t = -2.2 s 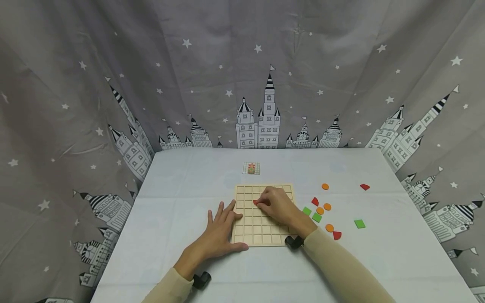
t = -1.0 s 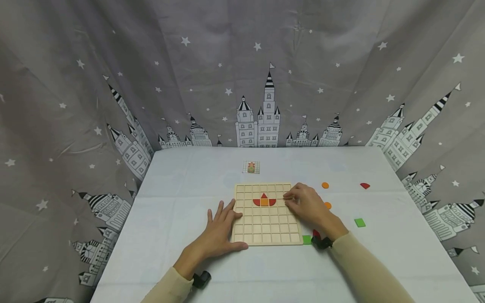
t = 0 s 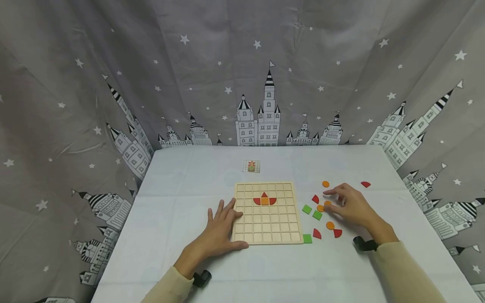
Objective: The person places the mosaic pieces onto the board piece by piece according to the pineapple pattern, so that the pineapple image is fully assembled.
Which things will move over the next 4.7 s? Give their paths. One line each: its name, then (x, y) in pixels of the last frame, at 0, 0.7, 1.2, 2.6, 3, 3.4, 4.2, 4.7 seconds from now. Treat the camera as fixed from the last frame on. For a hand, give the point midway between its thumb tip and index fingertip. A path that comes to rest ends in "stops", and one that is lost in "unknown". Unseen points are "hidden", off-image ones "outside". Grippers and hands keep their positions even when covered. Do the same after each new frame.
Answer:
orange round mosaic piece: (327, 204) (328, 204) (327, 204) (303, 203) (291, 204) (281, 207) (270, 210) (269, 209)
right hand: (314, 201) (316, 205) (316, 204) (292, 203) (281, 205) (270, 207) (261, 211) (259, 211)

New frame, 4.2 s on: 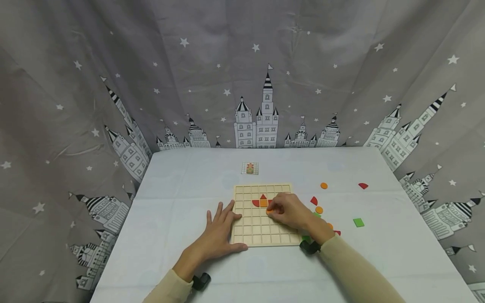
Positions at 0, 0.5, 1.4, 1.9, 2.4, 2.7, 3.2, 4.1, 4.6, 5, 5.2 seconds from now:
right hand: (260, 212) (258, 213) (255, 213) (255, 213) (258, 211) (263, 209) (276, 205) (297, 199) (303, 200) stops

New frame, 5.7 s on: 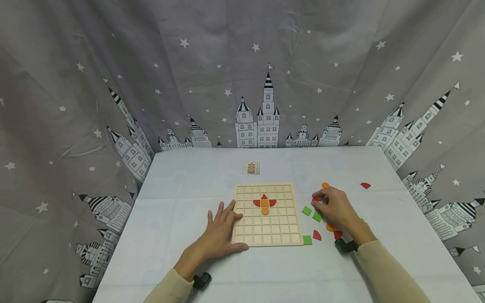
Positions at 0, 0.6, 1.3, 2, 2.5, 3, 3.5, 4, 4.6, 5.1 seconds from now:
red quarter-circle mosaic piece: (315, 199) (311, 200) (302, 202) (288, 207) (279, 209) (276, 210) stops
right hand: (303, 200) (300, 199) (290, 202) (276, 207) (268, 210) stops

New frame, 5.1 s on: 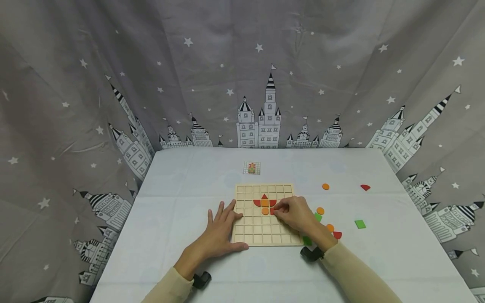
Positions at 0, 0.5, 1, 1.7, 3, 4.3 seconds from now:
right hand: (265, 211) (274, 212) (292, 217) (317, 231) (325, 237) (322, 232)

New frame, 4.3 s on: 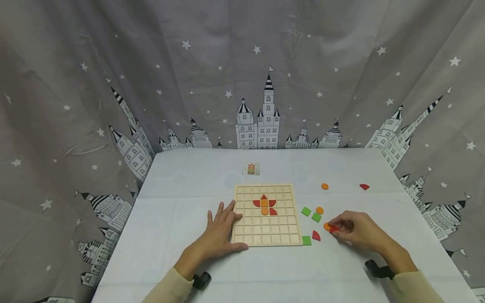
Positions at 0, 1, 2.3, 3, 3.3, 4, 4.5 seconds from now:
red quarter-circle mosaic piece: (333, 229) (308, 214) (267, 208) (257, 208) (256, 211) stops
right hand: (321, 231) (299, 215) (256, 209) (249, 207) (247, 208) stops

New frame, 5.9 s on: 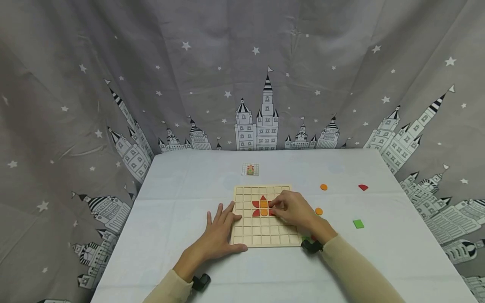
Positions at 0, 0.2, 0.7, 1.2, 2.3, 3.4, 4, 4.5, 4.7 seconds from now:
green square mosaic piece: (306, 211) (306, 211) (306, 211) (306, 211) (305, 211) (302, 208) (289, 211) (280, 214) (277, 216)
right hand: (261, 208) (269, 208) (291, 212) (295, 213) (294, 212) (291, 209) (279, 212) (269, 216) (266, 217)

